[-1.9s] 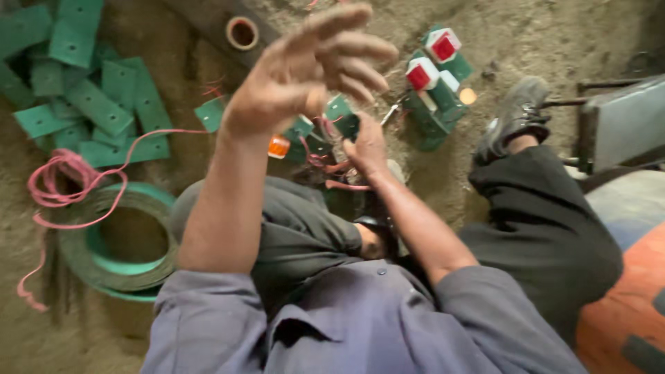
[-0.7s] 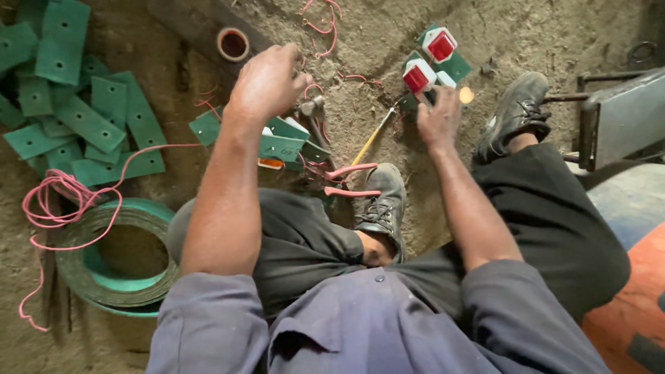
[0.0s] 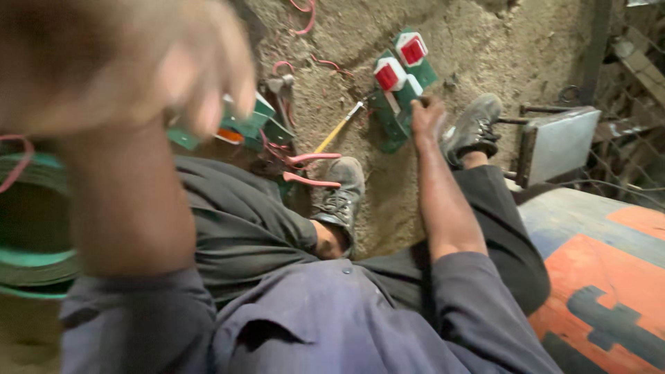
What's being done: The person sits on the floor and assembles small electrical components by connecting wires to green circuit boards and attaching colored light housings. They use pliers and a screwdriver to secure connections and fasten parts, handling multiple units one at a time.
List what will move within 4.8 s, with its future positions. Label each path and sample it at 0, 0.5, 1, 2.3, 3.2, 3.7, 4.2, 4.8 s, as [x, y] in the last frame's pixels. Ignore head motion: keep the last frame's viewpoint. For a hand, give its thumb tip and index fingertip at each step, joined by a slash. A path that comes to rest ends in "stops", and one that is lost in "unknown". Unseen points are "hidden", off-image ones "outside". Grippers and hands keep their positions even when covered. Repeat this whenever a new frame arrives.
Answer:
green plate with red light: [395, 81] [304, 83] [300, 107] [284, 72] stops
short pink wire: [306, 24] [306, 24] [306, 24] [312, 16] [306, 93] [272, 85] [272, 85] [264, 60]
left hand: [12, 33]/[158, 69] [294, 46]/[286, 39] [281, 85]/[290, 77] [365, 133]/[435, 117] [301, 66]/[301, 65] [261, 69]/[260, 72] [262, 63]/[256, 59] [257, 52]/[245, 48]
right hand: [414, 99]/[422, 96] [330, 107]/[334, 100] [312, 131]/[320, 115] [310, 32]/[321, 33] [312, 76]/[305, 77] [269, 87]/[264, 90] [279, 95]/[275, 95] [289, 102]/[285, 106]

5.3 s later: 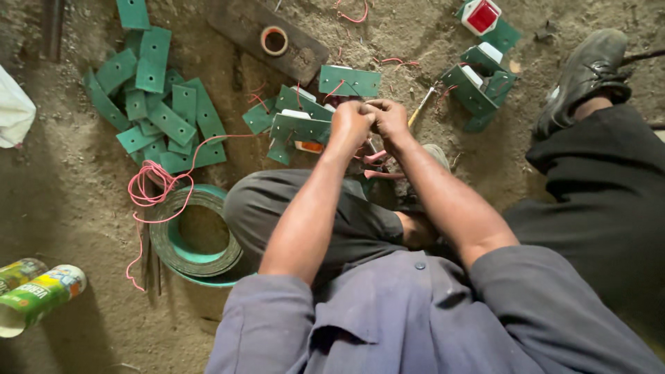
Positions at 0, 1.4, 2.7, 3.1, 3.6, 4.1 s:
short pink wire: [368, 140] [366, 118] [369, 111] [370, 104] [374, 102] [373, 114]
left hand: [372, 112]/[371, 113] [367, 96]/[371, 93] [371, 89]/[375, 93] [373, 93]/[374, 99] stops
right hand: [366, 109]/[365, 106] [365, 92]/[361, 98] [367, 96]/[365, 101] [374, 105]/[372, 98] [381, 101]/[378, 96] [378, 100]/[376, 106]

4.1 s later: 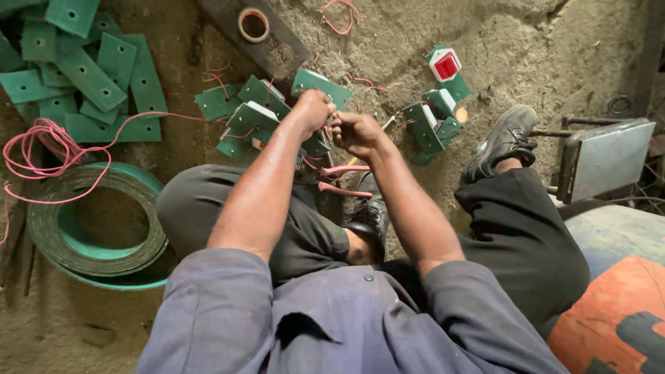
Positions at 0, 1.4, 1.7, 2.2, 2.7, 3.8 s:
short pink wire: [330, 125] [333, 120] [337, 114] [337, 110] [333, 111] hidden
right hand: [338, 112]/[335, 118] [338, 118]/[339, 116] [340, 105]/[338, 114] [340, 110]/[343, 109] [342, 109]/[338, 109] [328, 99]/[328, 108]

